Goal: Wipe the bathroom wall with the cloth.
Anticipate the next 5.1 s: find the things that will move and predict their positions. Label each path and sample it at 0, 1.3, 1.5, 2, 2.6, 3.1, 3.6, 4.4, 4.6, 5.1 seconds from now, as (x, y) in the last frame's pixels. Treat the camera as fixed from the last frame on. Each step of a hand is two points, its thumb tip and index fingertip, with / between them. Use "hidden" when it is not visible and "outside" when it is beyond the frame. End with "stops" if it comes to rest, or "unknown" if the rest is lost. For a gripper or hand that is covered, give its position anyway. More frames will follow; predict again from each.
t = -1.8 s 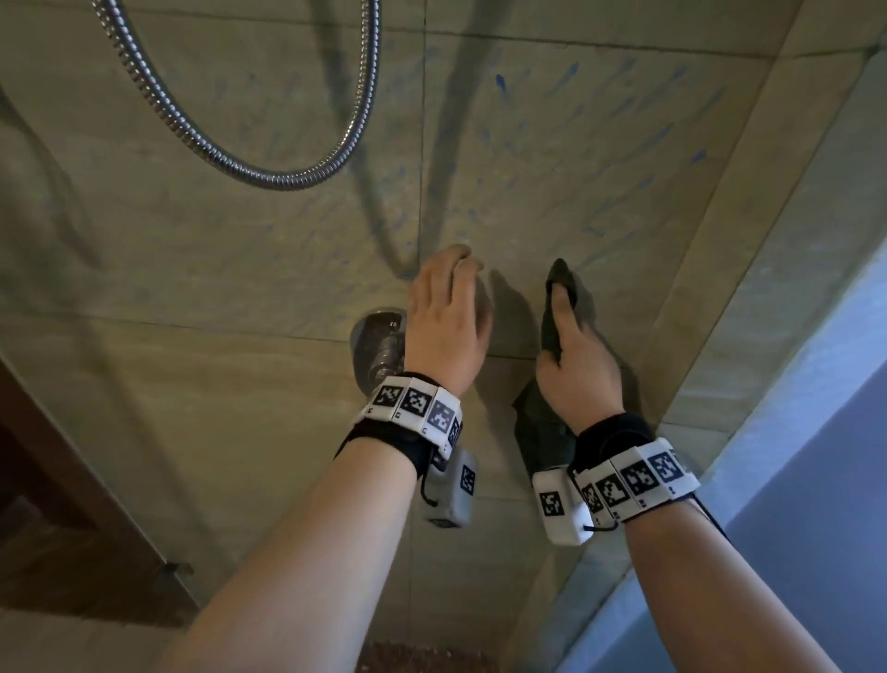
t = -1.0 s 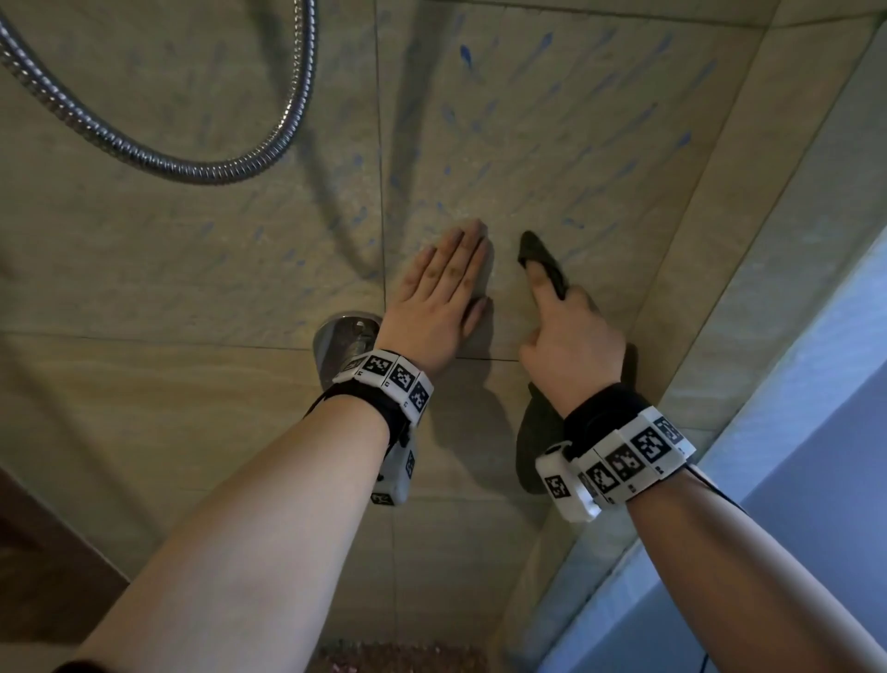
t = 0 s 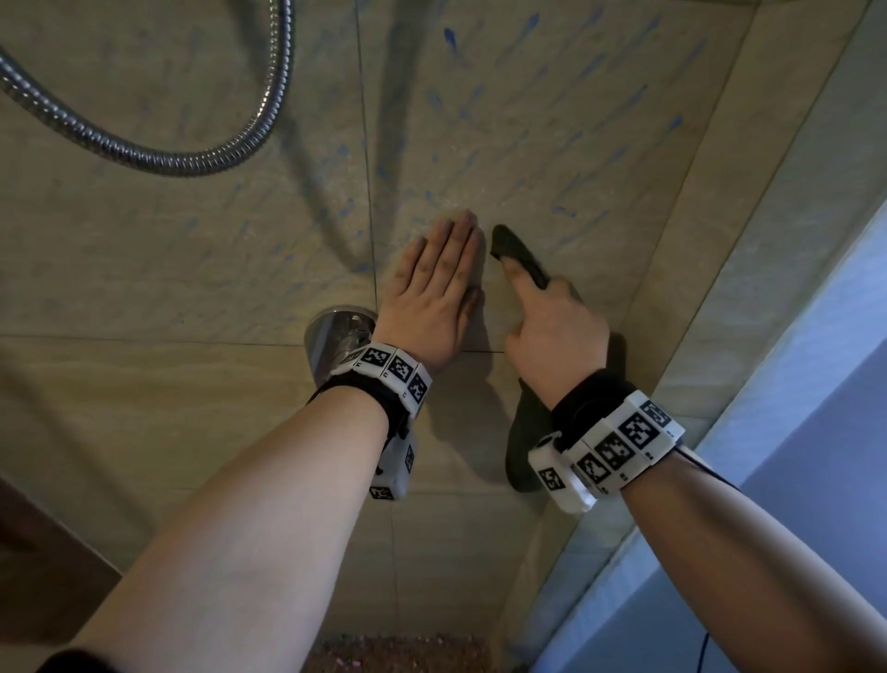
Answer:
dark green cloth: (528, 413) (547, 417) (524, 429) (525, 428) (520, 415) (553, 378) (557, 361) (525, 408) (502, 405) (496, 414)
right hand: (517, 320)/(510, 249) (548, 336)/(581, 255) (516, 354)/(543, 273) (518, 350)/(572, 268) (521, 331)/(585, 251) (563, 291)/(639, 212) (579, 269)/(663, 187) (519, 322)/(565, 236) (496, 316)/(521, 227) (485, 322)/(537, 239)

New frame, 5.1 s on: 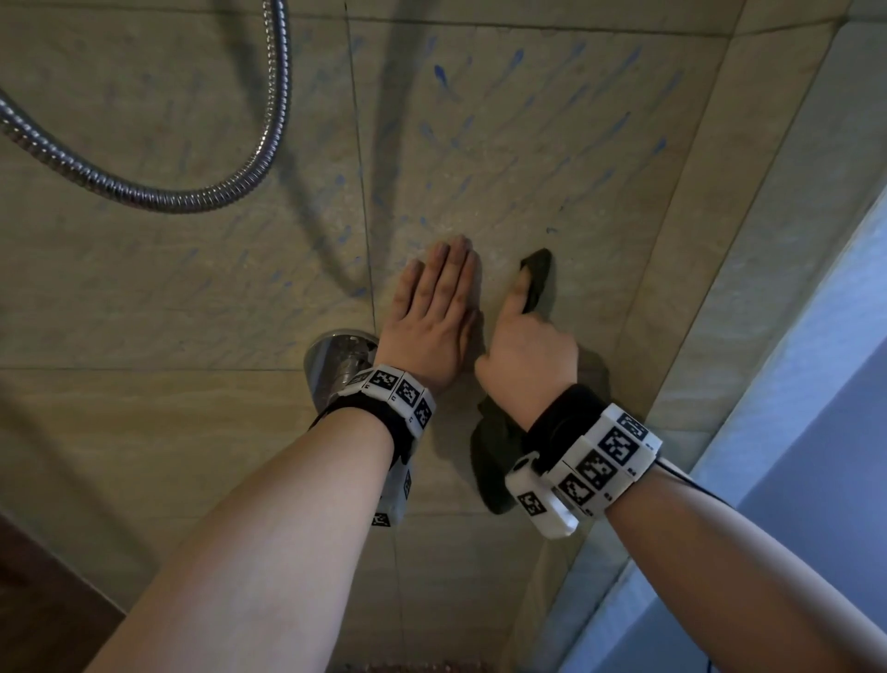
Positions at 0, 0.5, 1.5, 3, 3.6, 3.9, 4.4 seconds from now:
dark green cloth: (496, 433) (503, 427) (537, 398) (518, 426) (543, 412) (529, 402) (542, 400)
right hand: (482, 341)/(530, 259) (492, 331)/(545, 248) (538, 307)/(596, 213) (516, 339)/(550, 251) (544, 326)/(598, 241) (537, 307)/(570, 218) (550, 306)/(629, 225)

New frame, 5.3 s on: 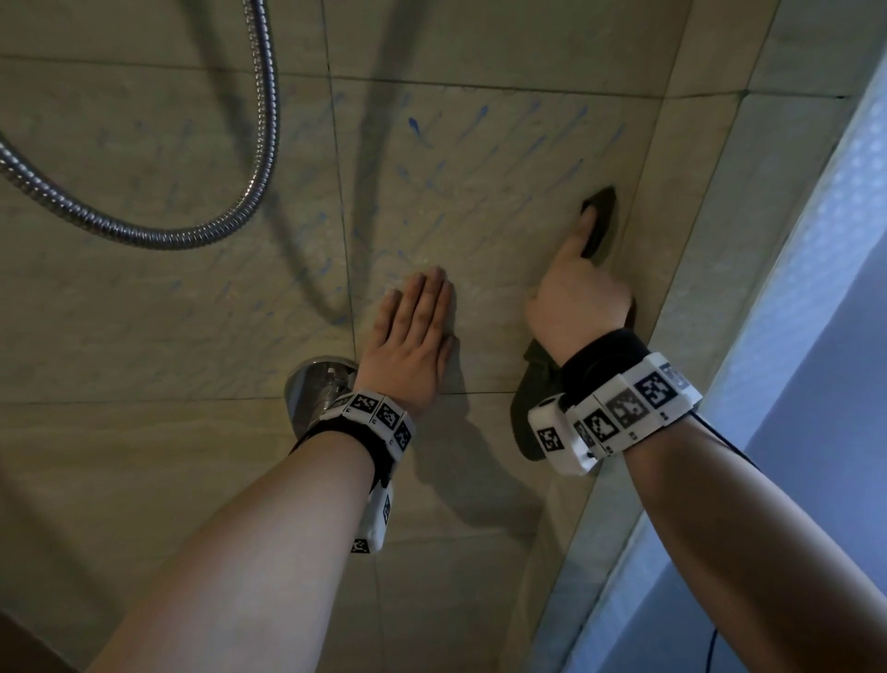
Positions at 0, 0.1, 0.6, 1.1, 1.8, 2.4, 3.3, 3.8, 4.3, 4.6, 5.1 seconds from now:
dark green cloth: (536, 382) (537, 393) (553, 360) (540, 351) (546, 380) (502, 387) (472, 462) (447, 439) (483, 466) (477, 453) (481, 404)
left hand: (452, 332)/(441, 278) (451, 331)/(440, 278) (451, 332)/(441, 278) (452, 333)/(441, 280) (449, 335)/(442, 281) (422, 258)/(433, 234) (412, 353)/(421, 355) (414, 331)/(418, 338) (481, 383)/(492, 401) (464, 372)/(481, 368) (445, 291)/(463, 290)
right hand: (547, 287)/(597, 206) (542, 306)/(596, 231) (562, 267)/(619, 187) (554, 252)/(623, 170) (549, 289)/(603, 215) (503, 284)/(485, 287) (460, 375)/(431, 360) (475, 406)/(467, 414) (515, 381)/(504, 382) (520, 377)/(511, 363) (539, 336)/(555, 288)

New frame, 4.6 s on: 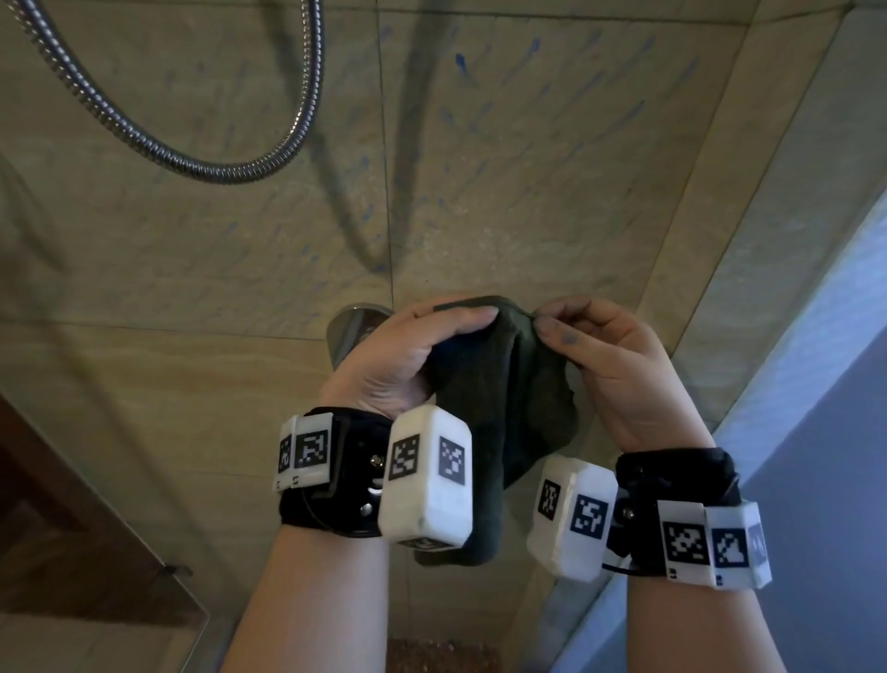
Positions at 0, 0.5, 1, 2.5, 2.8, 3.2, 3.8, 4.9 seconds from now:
dark green cloth: (496, 400) (504, 352) (505, 305) (525, 202) (477, 245) (481, 239) (461, 248) (465, 390)
left hand: (490, 319)/(508, 317) (476, 234)/(495, 235) (539, 201)/(528, 140) (517, 252)/(539, 175) (497, 298)/(479, 227) (493, 295)/(487, 221) (484, 302)/(467, 228) (442, 316)/(390, 262)
right hand: (547, 329)/(540, 315) (576, 294)/(598, 244) (548, 300)/(616, 238) (550, 297)/(619, 238) (553, 297)/(621, 237) (553, 298)/(623, 241) (549, 297)/(611, 244) (506, 283)/(593, 227)

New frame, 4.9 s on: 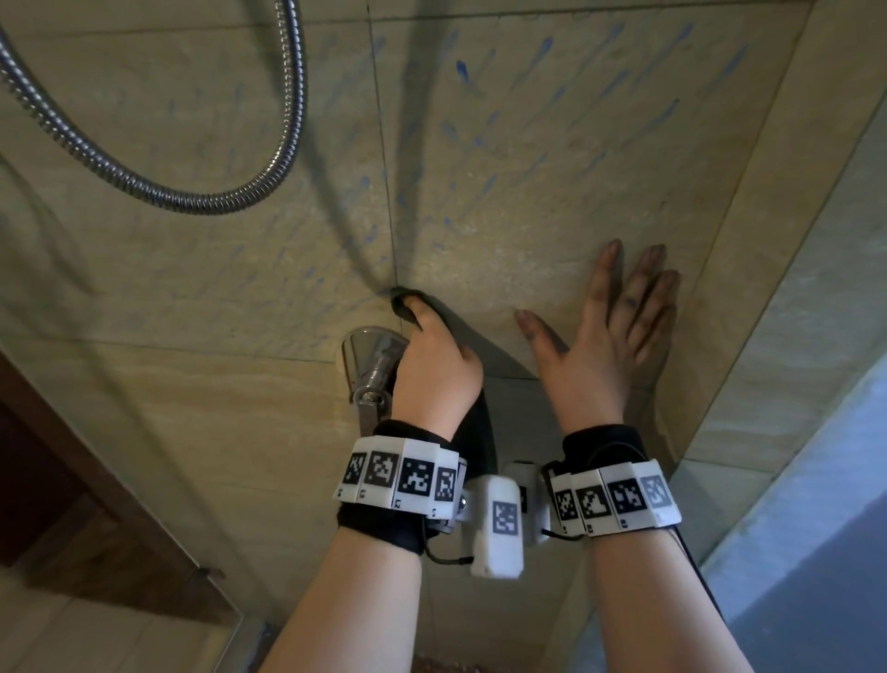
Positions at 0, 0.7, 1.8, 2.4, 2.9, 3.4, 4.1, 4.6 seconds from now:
dark green cloth: (475, 423) (488, 411) (460, 389) (467, 276) (398, 282) (485, 277) (466, 232) (421, 269)
left hand: (452, 342)/(397, 285) (465, 319)/(404, 268) (443, 294)/(389, 221) (468, 338)/(477, 261) (449, 334)/(398, 267) (472, 333)/(497, 258) (462, 292)/(476, 208) (453, 329)/(426, 249)
right hand: (521, 308)/(620, 245) (522, 314)/(619, 253) (523, 323)/(611, 265) (521, 324)/(607, 266) stops

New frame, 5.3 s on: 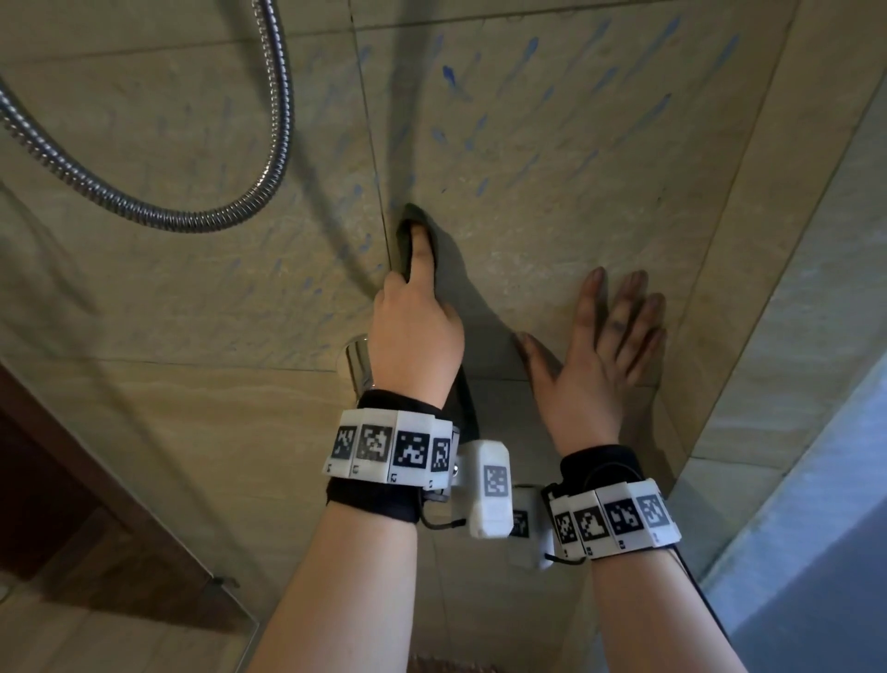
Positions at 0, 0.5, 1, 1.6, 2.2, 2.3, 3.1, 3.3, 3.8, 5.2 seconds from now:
dark green cloth: (406, 236) (394, 254) (394, 274) (391, 191) (409, 181) (420, 178) (403, 221) (404, 223) (453, 382) (427, 225)
left hand: (435, 294)/(413, 216) (448, 293)/(387, 232) (446, 314)/(385, 252) (442, 248)/(382, 170) (465, 234)/(404, 157) (463, 242)/(418, 155) (439, 281)/(407, 202) (446, 279)/(408, 201) (435, 282)/(412, 201) (447, 289)/(437, 202)
right hand: (524, 329)/(600, 272) (524, 332)/(602, 273) (525, 330)/(601, 273) (521, 335)/(598, 277) (521, 339)/(599, 279) (520, 337)/(601, 279) (521, 335)/(591, 284) (528, 342)/(591, 288) (539, 239)/(681, 205) (535, 245)/(670, 216)

